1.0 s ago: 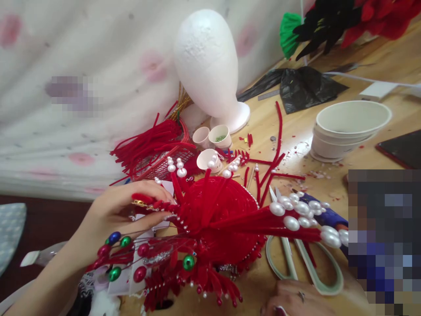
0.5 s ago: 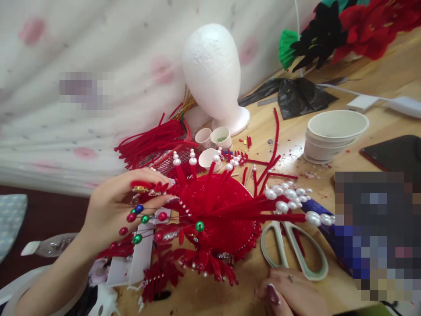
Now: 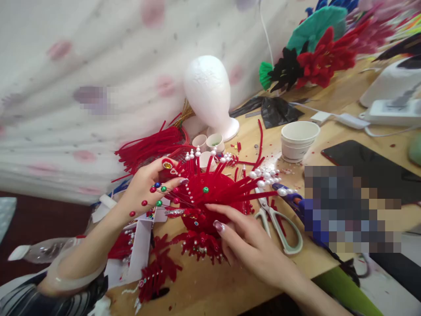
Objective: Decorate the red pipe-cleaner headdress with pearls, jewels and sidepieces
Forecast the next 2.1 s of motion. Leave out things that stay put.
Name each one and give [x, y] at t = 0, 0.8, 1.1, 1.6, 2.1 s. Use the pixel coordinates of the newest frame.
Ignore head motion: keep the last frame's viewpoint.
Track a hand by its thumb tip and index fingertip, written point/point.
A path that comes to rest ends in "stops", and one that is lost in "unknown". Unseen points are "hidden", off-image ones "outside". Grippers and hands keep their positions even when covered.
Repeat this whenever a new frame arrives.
red pipe-cleaner headdress with pearls: [209, 204] [202, 208] [201, 209] stops
left hand: [181, 177]/[179, 170] [182, 187]/[178, 180] [188, 188]/[182, 178] [188, 189]/[183, 179] [188, 185]/[181, 179]
right hand: [217, 224]/[204, 209] [209, 224]/[201, 216] [208, 222]/[201, 220] [207, 222]/[203, 222] [206, 229]/[199, 217]

